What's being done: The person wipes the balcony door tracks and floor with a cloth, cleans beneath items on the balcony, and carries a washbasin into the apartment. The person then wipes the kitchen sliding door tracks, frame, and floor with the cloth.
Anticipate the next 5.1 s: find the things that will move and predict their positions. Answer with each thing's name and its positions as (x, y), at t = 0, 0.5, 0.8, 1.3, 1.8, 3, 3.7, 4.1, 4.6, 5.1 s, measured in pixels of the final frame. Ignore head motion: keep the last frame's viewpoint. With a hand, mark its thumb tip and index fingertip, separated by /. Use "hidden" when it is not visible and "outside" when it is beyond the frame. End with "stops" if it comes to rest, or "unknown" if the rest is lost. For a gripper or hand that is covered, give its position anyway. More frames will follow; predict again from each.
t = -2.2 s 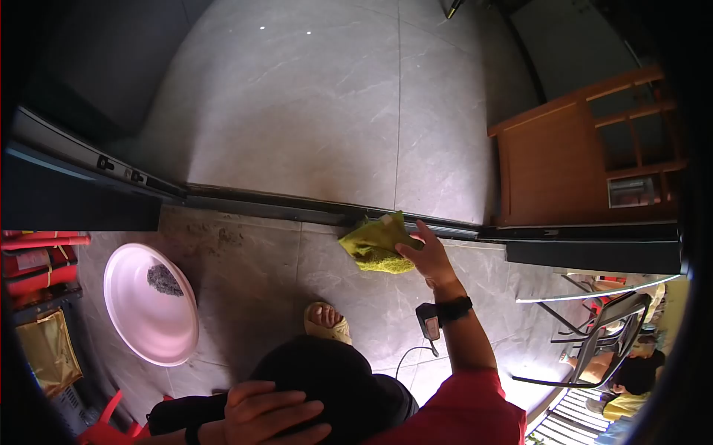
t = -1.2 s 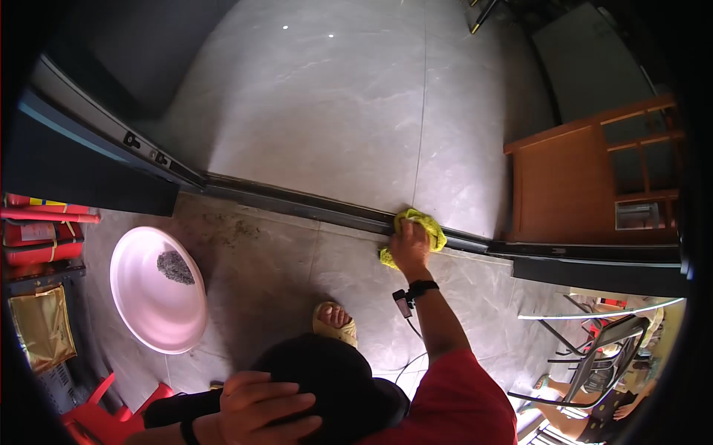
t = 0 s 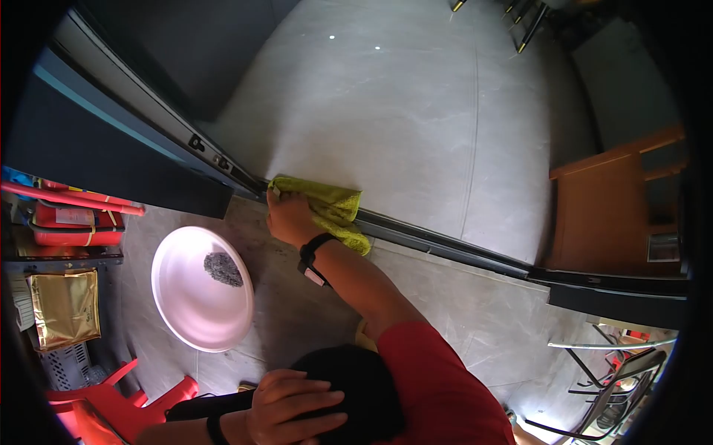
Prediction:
yellow-green cloth: (326, 208) (345, 212) (344, 216) (325, 210) (412, 239) (495, 283) (435, 266) (461, 274) (384, 251) (426, 273)
left hand: (321, 444)/(341, 418) (303, 433)/(322, 409) outside/(328, 423) (307, 427)/(323, 395) outside/(340, 422) outside/(332, 418) (353, 440)/(369, 416) (355, 443)/(371, 421) outside/(374, 429) outside/(376, 434)
right hand: (272, 217)/(271, 191) (305, 219)/(307, 211) (300, 224)/(294, 202) (283, 212)/(283, 202) (408, 234)/(403, 219) (521, 276)/(520, 272) (416, 259)/(425, 253) (484, 267)/(487, 262) (378, 254)/(380, 239) (442, 264)/(447, 250)

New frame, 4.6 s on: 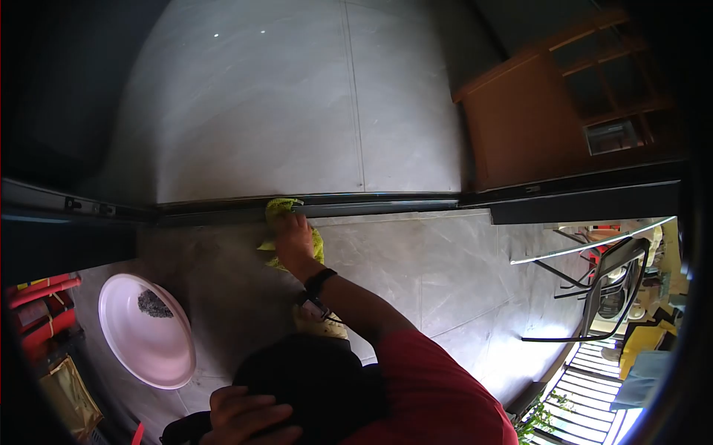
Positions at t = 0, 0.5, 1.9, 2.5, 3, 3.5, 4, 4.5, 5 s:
yellow-green cloth: (287, 230) (337, 237) (414, 231) (355, 237) (373, 224) (280, 237) (294, 236) (221, 228) (99, 299)
left hand: outside/(292, 428) outside/(293, 434) outside/(293, 425) outside/(298, 425) outside/(278, 432) outside/(285, 434) outside/(292, 439) outside/(275, 438) outside
right hand: (282, 235)/(279, 220) (350, 223)/(351, 207) (446, 209)/(442, 208) (315, 217)/(316, 214) (371, 211)/(388, 209) (264, 240)/(271, 217) (284, 238)/(283, 213) (200, 236)/(189, 223) (91, 290)/(79, 273)

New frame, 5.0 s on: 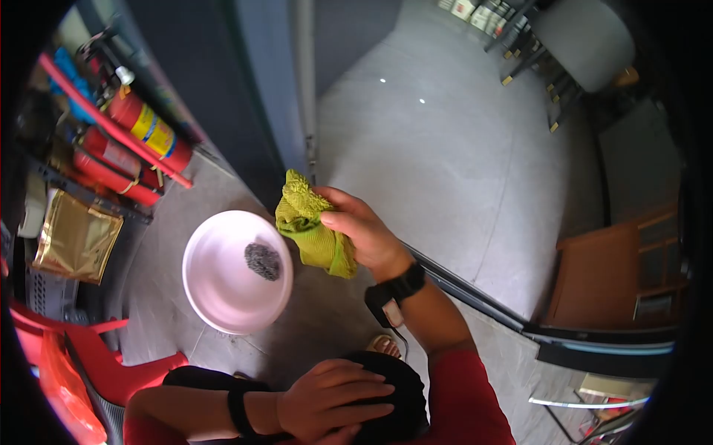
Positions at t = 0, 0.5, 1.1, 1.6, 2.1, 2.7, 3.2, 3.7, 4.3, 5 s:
yellow-green cloth: (312, 226) (190, 252) (483, 353) (514, 388) (513, 360) (510, 354) (513, 358) (510, 355) stops
left hand: (361, 427)/(387, 410) (336, 428)/(344, 408) outside (414, 441)/(447, 438) (484, 421)/(504, 413) (491, 409)/(514, 404) (493, 418)/(520, 412) (491, 417)/(520, 413) stops
right hand: (323, 216)/(298, 193) (187, 224)/(193, 220) (521, 336)/(509, 335) (547, 380)/(543, 378) (537, 345)/(541, 345) (521, 341)/(518, 340) (537, 344)/(536, 345) (523, 343)/(526, 337) (526, 341)/(526, 344) (529, 342)/(532, 341)

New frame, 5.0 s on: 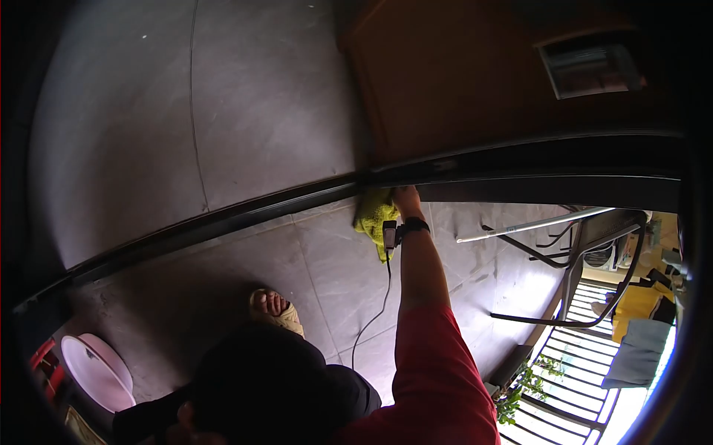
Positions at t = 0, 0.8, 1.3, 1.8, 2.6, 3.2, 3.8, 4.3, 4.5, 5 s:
yellow-green cloth: (375, 218) (367, 216) (349, 219) (346, 215) (334, 224) (324, 228) (319, 220) (318, 224) (290, 238) (334, 236)
right hand: (395, 182)/(402, 176) (387, 184)/(408, 184) (365, 194)/(370, 192) (354, 194)/(365, 192) (354, 190)/(367, 189) (343, 201)/(351, 185) (332, 199)/(345, 185) (338, 200)/(348, 189) (291, 223)/(295, 202) (370, 200)/(380, 201)

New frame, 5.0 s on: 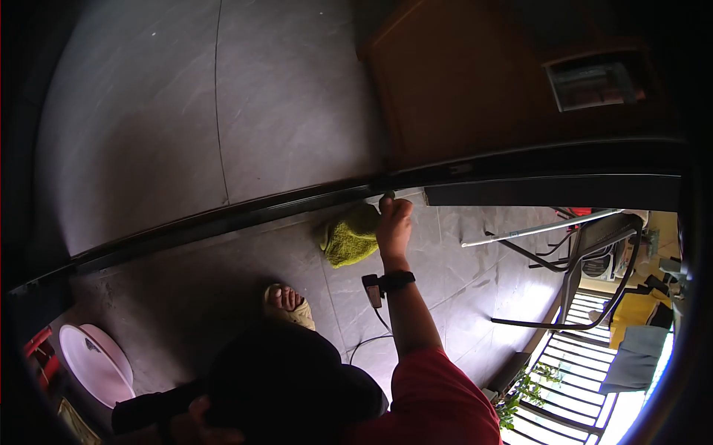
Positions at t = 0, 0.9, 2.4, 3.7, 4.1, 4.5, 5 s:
yellow-green cloth: (351, 234) (311, 232) (298, 229) (312, 218) (301, 223) (277, 227) (227, 231)
right hand: (386, 201)/(395, 202) (357, 188)/(359, 180) (302, 212)/(305, 197) (262, 217)/(263, 203) (248, 222)/(248, 205) (218, 232)/(212, 214) (174, 246)/(163, 232)

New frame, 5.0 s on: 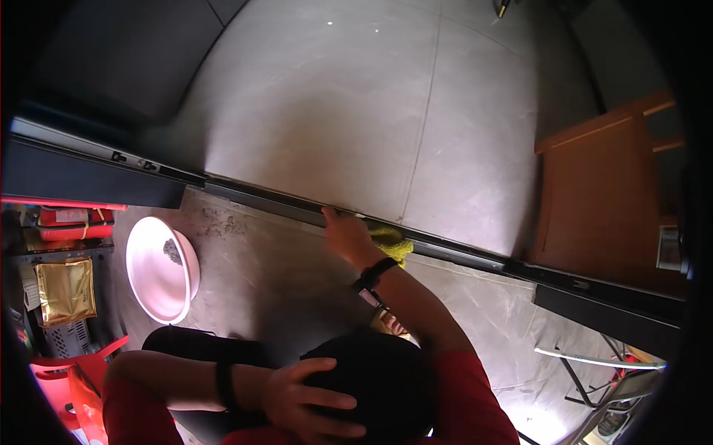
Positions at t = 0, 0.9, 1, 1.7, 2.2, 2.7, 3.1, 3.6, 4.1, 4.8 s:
yellow-green cloth: (388, 244) (493, 281) (488, 279) (374, 242) (431, 260) (321, 242) (256, 221) (236, 210) (210, 215) (198, 214)
pink plastic washbasin: (162, 270) (162, 270) (162, 270) (162, 270) (162, 270) (162, 270) (162, 270) (173, 269) (172, 301) (175, 304)
left hand: (331, 443)/(352, 444) (338, 440)/outside (341, 444)/outside (330, 438)/outside (298, 384)/(333, 348) (142, 287)/(140, 267) (139, 302)/(130, 283) (143, 293)/(128, 277) (151, 330)/(135, 316) (157, 335)/(138, 322)
right hand: (331, 228)/(327, 211) (507, 269)/(509, 262) (487, 268)/(491, 262) (328, 240)/(328, 229) (462, 256)/(468, 249) (328, 249)/(339, 234) (273, 219)/(269, 207) (241, 190)/(251, 195) (211, 203)/(219, 204) (215, 216)/(206, 198)

